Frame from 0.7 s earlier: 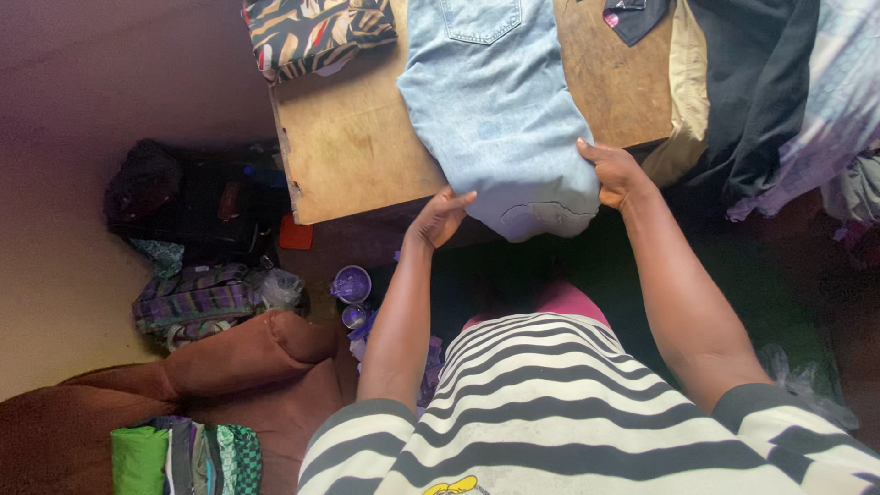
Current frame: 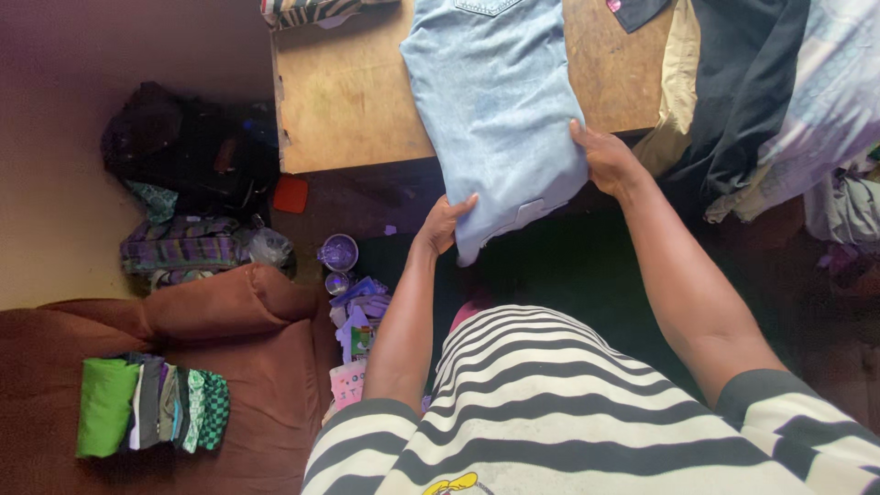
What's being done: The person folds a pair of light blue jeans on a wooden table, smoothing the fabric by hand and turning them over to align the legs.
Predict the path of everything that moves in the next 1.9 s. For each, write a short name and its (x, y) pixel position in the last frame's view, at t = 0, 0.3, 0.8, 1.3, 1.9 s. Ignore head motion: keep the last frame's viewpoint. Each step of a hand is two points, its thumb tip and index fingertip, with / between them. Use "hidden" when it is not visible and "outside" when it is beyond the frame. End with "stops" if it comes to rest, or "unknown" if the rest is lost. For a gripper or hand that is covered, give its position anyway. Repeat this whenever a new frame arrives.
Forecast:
light blue jeans: (495, 113) (482, 114) (473, 107) (479, 122) (487, 130)
left hand: (476, 196)/(481, 190) (452, 175)/(464, 169) (430, 161)/(441, 147) (456, 196)/(462, 189) (453, 197)/(477, 198)
right hand: (573, 121)/(556, 130) (557, 140)/(539, 139) (529, 182)/(518, 181) (527, 197)/(514, 190) (537, 185)/(530, 179)

